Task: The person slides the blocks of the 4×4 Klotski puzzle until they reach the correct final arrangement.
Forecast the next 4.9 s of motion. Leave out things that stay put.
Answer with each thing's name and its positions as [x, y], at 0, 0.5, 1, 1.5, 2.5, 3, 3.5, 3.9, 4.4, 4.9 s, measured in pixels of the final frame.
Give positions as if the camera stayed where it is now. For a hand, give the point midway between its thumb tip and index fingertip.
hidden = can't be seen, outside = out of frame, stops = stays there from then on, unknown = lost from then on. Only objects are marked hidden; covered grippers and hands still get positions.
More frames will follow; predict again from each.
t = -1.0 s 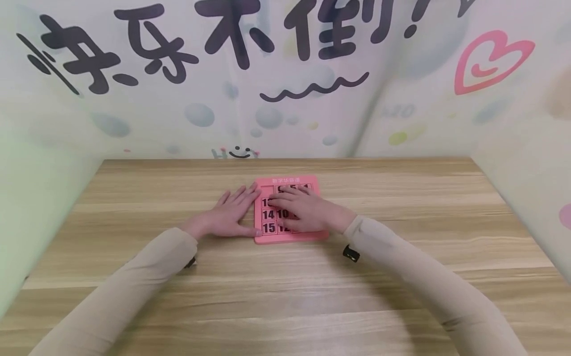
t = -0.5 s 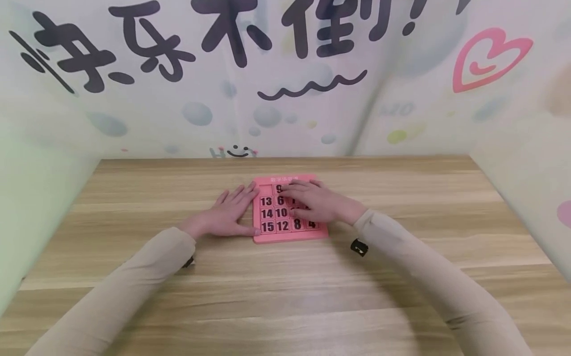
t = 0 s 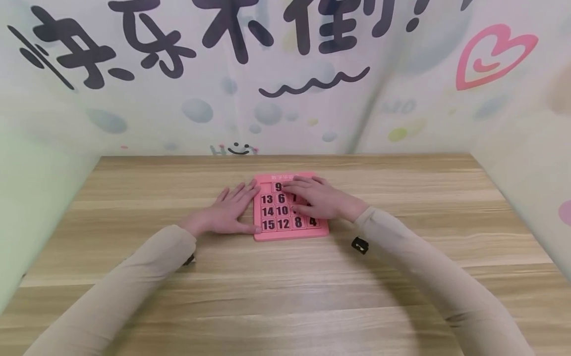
pink number 9 tile: [278, 187] [267, 188] stops
pink number 5 tile: hidden hidden hidden [292, 186] [279, 187] stops
pink number 1 tile: hidden hidden hidden hidden hidden [305, 185] [293, 185] stops
right hand: [285, 196] [274, 199] [288, 198] [297, 198] [297, 196] [305, 194] [293, 196] [302, 202] [314, 210] [313, 202]

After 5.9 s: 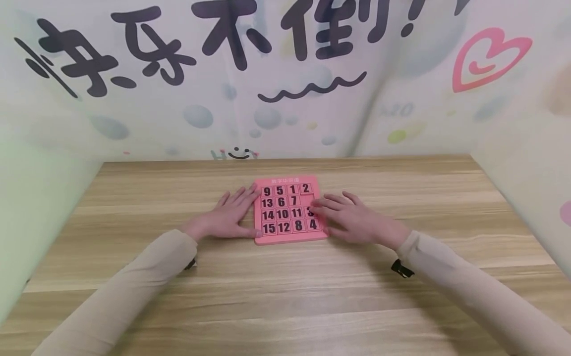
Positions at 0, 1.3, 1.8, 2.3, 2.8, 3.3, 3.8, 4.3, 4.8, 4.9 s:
pink number 3 tile: [310, 212] [308, 199] stops
pink number 4 tile: [313, 224] [313, 224] [313, 224] [312, 223] [310, 211] stops
pink number 8 tile: [299, 225] [299, 225] [299, 225] [299, 225] [299, 225] [299, 225] [299, 226] [313, 224] stops
right hand: [316, 218] [314, 216] [318, 229] [318, 239] [315, 227] [310, 238] [302, 246] [316, 243] [309, 242] [304, 244]

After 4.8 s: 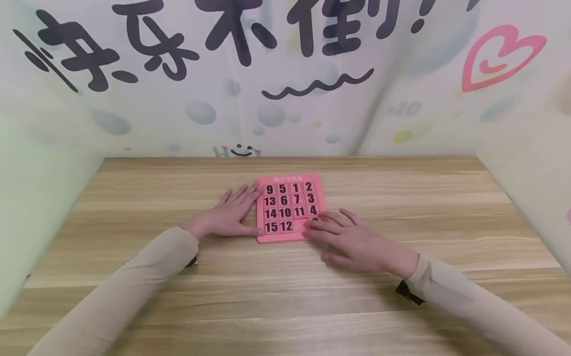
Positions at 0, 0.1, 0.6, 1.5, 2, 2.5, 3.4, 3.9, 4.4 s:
pink number 12 tile: [286, 226] [286, 226] [287, 227] [301, 225] hidden hidden hidden [302, 226] [302, 226]
pink number 15 tile: [271, 227] [271, 227] [271, 227] [271, 227] [271, 227] [274, 227] [287, 227] stops
right hand: [312, 243] [307, 244] [292, 244] [305, 242] [286, 243] [283, 244] [291, 237] [278, 222] [276, 231]

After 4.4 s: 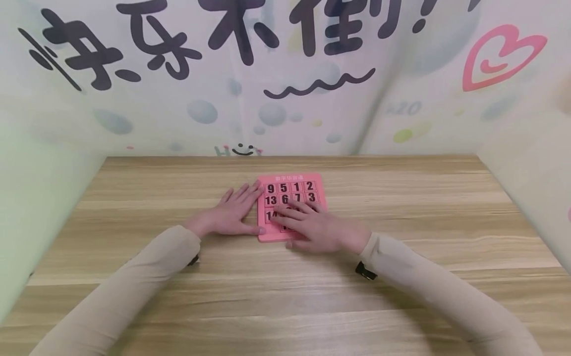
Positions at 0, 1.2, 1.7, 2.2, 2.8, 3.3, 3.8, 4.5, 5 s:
pink number 9 tile: [271, 189] [271, 189] [271, 189] [271, 189] [271, 189] [272, 191] [272, 200] stops
pink number 5 tile: [284, 188] [284, 188] [284, 188] [284, 188] [284, 188] [284, 188] [284, 188] [277, 188] [272, 189]
pink number 13 tile: [271, 200] [271, 201] [271, 207] [271, 213] stops
right hand: [278, 230] [277, 215] [276, 217] [278, 224] [278, 201] [274, 199] [277, 213] unknown

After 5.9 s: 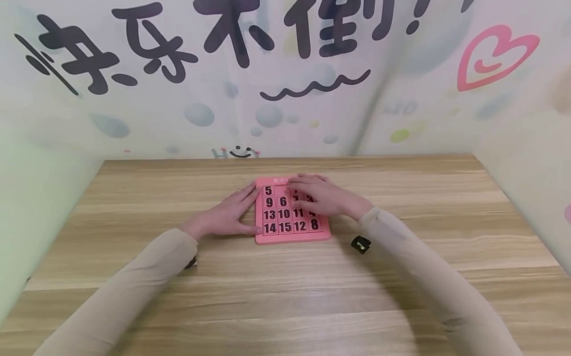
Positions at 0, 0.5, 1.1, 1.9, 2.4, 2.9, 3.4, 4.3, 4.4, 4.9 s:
pink number 1 tile: [294, 189] [295, 188] [282, 190] stops
pink number 2 tile: hidden hidden hidden [307, 188] [296, 188] stops
right hand: [288, 195] [301, 197] [289, 199] [314, 196] [306, 200] [306, 204] [319, 217] [316, 211] [317, 214] [317, 226]

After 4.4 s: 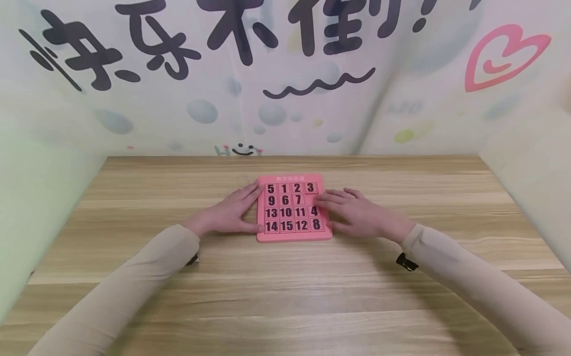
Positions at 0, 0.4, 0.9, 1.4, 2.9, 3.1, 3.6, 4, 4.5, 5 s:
pink number 4 tile: [314, 211] [314, 212] [313, 201] stops
pink number 12 tile: [302, 224] [302, 224] [302, 224] [302, 224] [302, 224] [302, 224] [313, 224] [316, 223] hidden hidden
right hand: [319, 213] [319, 225] [318, 214] [317, 220] [313, 234] [309, 240] [318, 240] [323, 236] [303, 240] [297, 241]

